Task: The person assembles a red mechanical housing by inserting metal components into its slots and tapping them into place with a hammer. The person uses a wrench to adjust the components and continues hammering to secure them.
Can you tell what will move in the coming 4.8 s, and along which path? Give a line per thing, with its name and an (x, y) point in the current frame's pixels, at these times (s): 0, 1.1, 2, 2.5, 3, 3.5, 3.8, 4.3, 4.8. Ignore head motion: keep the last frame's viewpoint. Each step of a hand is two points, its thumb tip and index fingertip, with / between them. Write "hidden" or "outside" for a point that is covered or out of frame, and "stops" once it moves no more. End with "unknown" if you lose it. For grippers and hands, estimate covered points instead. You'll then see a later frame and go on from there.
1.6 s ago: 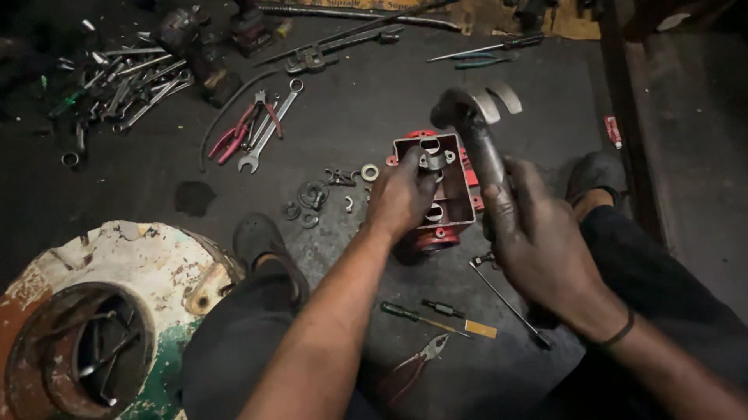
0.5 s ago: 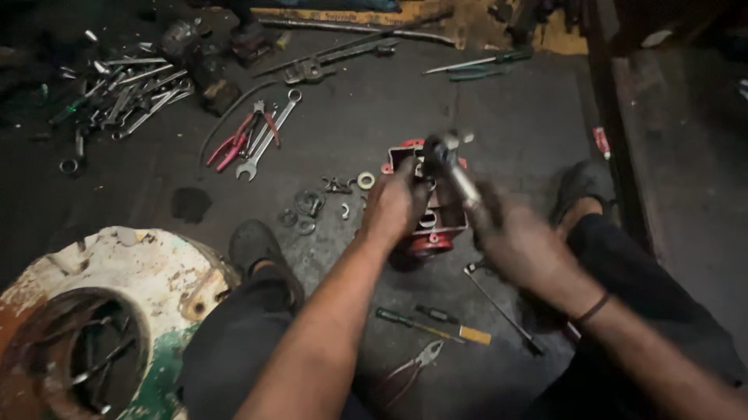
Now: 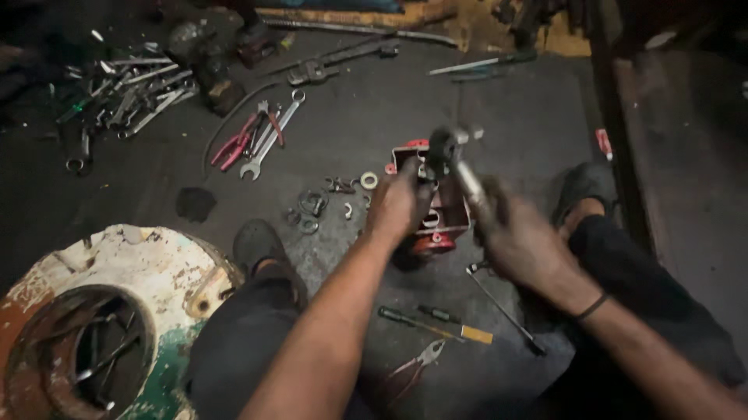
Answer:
steel claw hammer: (473, 192) (501, 160) (462, 202) (490, 189) (523, 172) (500, 176) (478, 197) (475, 188) (479, 184)
right hand: (478, 202)/(484, 185) (500, 186)/(508, 166) (464, 209)/(467, 190) (494, 204)/(492, 192) (519, 190)/(517, 177) (496, 188)/(496, 186) (475, 202)/(475, 186) (479, 199)/(483, 185) (486, 196)/(487, 181)

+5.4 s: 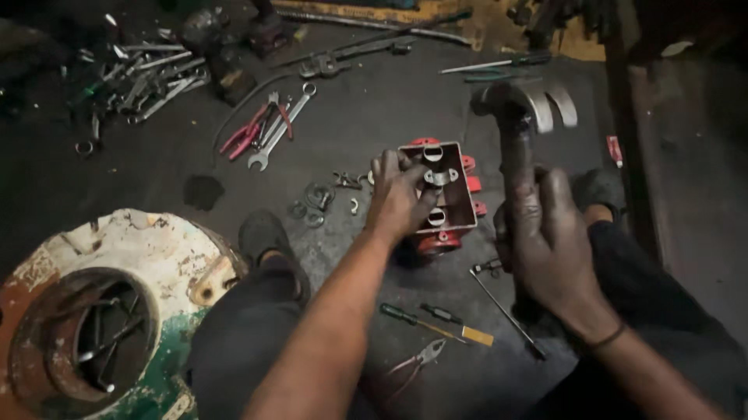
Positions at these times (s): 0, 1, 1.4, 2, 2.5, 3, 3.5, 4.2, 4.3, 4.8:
steel claw hammer: (521, 181) (498, 201) (479, 210) (474, 221) (475, 215) (483, 211) (481, 217) (468, 227) (467, 226) (482, 210)
silver connecting rod with curved saddle: (441, 177) (439, 181) (435, 186) (428, 185) (430, 186) (429, 190) (431, 182) (424, 190) stops
left hand: (434, 194)/(431, 173) (430, 199)/(426, 176) (427, 199)/(423, 181) (428, 202)/(423, 182) (425, 200)/(421, 182) (422, 202)/(417, 184) (425, 200)/(420, 185) (419, 208)/(419, 183) (423, 206)/(421, 181) (418, 200)/(420, 179)
right hand: (522, 198)/(520, 193) (489, 212)/(498, 199) (485, 224)/(491, 211) (470, 224)/(476, 221) (477, 223)/(479, 221) (481, 216)/(483, 207) (464, 220)/(476, 207) (464, 226)/(476, 228) (464, 228)/(477, 229) (478, 210)/(483, 215)

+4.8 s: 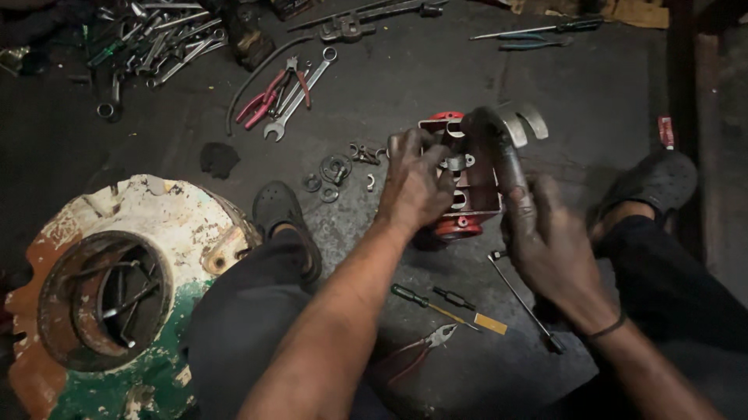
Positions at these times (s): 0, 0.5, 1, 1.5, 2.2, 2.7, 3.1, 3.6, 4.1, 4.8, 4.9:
steel claw hammer: (517, 192) (518, 200) (511, 201) (499, 213) (512, 212) (518, 217) (520, 217) (523, 209) (503, 167) (493, 171) (491, 173)
red mechanical housing: (457, 175) (454, 170) (461, 166) (458, 166) (459, 169) (457, 166) (456, 169) (456, 162) (474, 159) stops
left hand: (445, 176)/(449, 152) (442, 159)/(450, 154) (436, 159)/(451, 143) (435, 161)/(434, 157) (420, 178)/(451, 158) (434, 182)/(458, 161) (430, 167)/(456, 161) (420, 176)/(448, 150) (431, 173)/(463, 152) (430, 175)/(455, 160) (429, 175)/(450, 165)
right hand: (512, 193)/(518, 198) (521, 196)/(518, 208) (514, 196)/(513, 203) (499, 210)/(501, 211) (511, 202)/(504, 215) (502, 221)/(527, 202) (504, 227)/(533, 204) (509, 217)/(528, 207) (469, 174)/(484, 168) (468, 178)/(496, 166) (468, 179)/(497, 164)

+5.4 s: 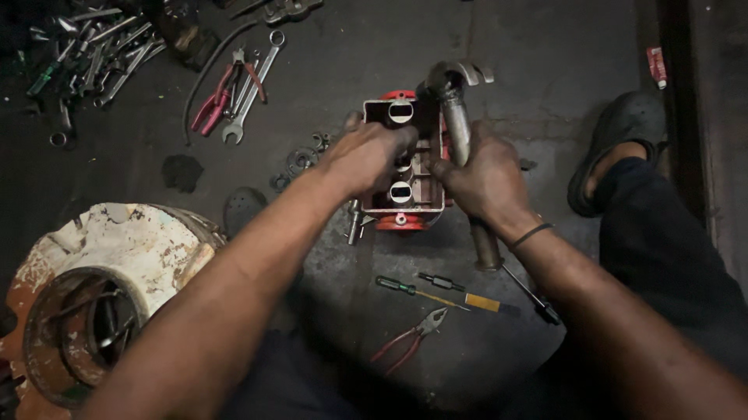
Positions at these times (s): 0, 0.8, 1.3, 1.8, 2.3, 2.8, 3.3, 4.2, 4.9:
steel claw hammer: (462, 149) (461, 150) (460, 149) (459, 149) (493, 157) (466, 270) (456, 286) stops
silver connecting rod with curved saddle: (415, 146) (416, 150) (416, 144) (416, 144) (416, 143) (399, 149) (388, 152) stops
long dark-handled screwdriver: (520, 286) (520, 286) (520, 286) (520, 286) (520, 286) (520, 286) (502, 276) (536, 148) (509, 162)
left hand: (382, 165)/(409, 148) (383, 161)/(414, 151) (378, 164)/(418, 142) (373, 159)/(409, 147) (402, 168)/(417, 147) (387, 162)/(421, 132) (378, 176)/(399, 146) (375, 176)/(400, 147) (376, 172)/(403, 154)
right hand: (430, 161)/(462, 144) (429, 160)/(462, 137) (429, 163)/(459, 146) (429, 165)/(457, 149) (467, 155)/(495, 154) (461, 288)/(477, 272) (513, 295)/(525, 283) (595, 166)/(582, 153) (614, 153)/(584, 158)

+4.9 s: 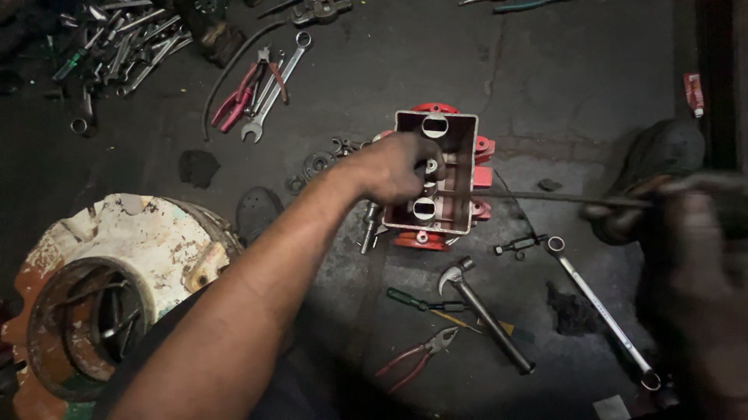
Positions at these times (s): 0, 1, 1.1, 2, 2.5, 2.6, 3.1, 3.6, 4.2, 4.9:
long dark-handled screwdriver: (579, 199) (554, 207) (553, 208) (512, 262) (522, 270) (522, 272) (504, 278) (512, 274) (530, 282) (505, 316)
left hand: (411, 187)/(440, 169) (432, 175)/(442, 155) (437, 175)/(442, 157) (432, 178)/(441, 156) (440, 178)/(442, 157) (440, 177)/(442, 156) (440, 178)/(441, 155) (405, 189)/(441, 156) (420, 178)/(445, 149) (411, 170)/(423, 140)
right hand: (691, 197)/(652, 199) (621, 200)/(612, 194) (619, 207)/(608, 202) (572, 299)/(558, 270) (567, 288)/(568, 256) (563, 284)/(566, 256) (557, 293)/(558, 263) (564, 288)/(566, 258) (599, 305)/(592, 267) (511, 323)/(525, 312)

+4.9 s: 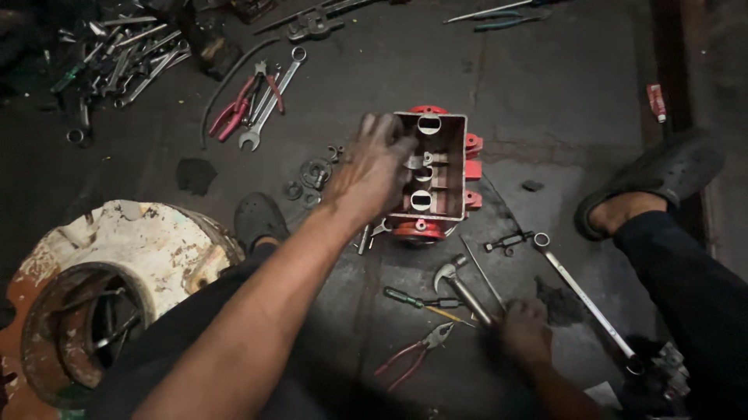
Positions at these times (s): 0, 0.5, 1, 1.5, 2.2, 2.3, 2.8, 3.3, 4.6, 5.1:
steel claw hammer: (473, 303) (480, 297) (545, 264) (505, 198) (600, 145) (490, 219) (502, 185) (484, 179) (543, 120) (529, 146)
red mechanical housing: (427, 171) (428, 163) (439, 162) (440, 169) (438, 169) (442, 166) (435, 171) (433, 169) (423, 164) (421, 174)
silver connecting rod with curved saddle: (417, 161) (415, 153) (434, 149) (436, 156) (434, 160) (441, 160) (434, 166) (426, 166) (423, 164) (421, 172)
left hand: (404, 172)/(414, 144) (406, 164)/(409, 143) (419, 161)/(425, 145) (418, 159)/(429, 144) (420, 157)/(423, 142) (423, 151)/(420, 143) (420, 175)/(427, 153) (412, 180)/(418, 156) (404, 182)/(415, 159) (398, 178)/(415, 156)
right hand: (500, 323)/(512, 312) (495, 331)/(506, 335) (553, 284)/(567, 278) (531, 210)/(549, 224) (546, 197)/(562, 188) (509, 214)/(533, 213) (497, 218)/(521, 221) (484, 225)/(505, 221) (495, 242)/(498, 223) (486, 246)/(494, 223)

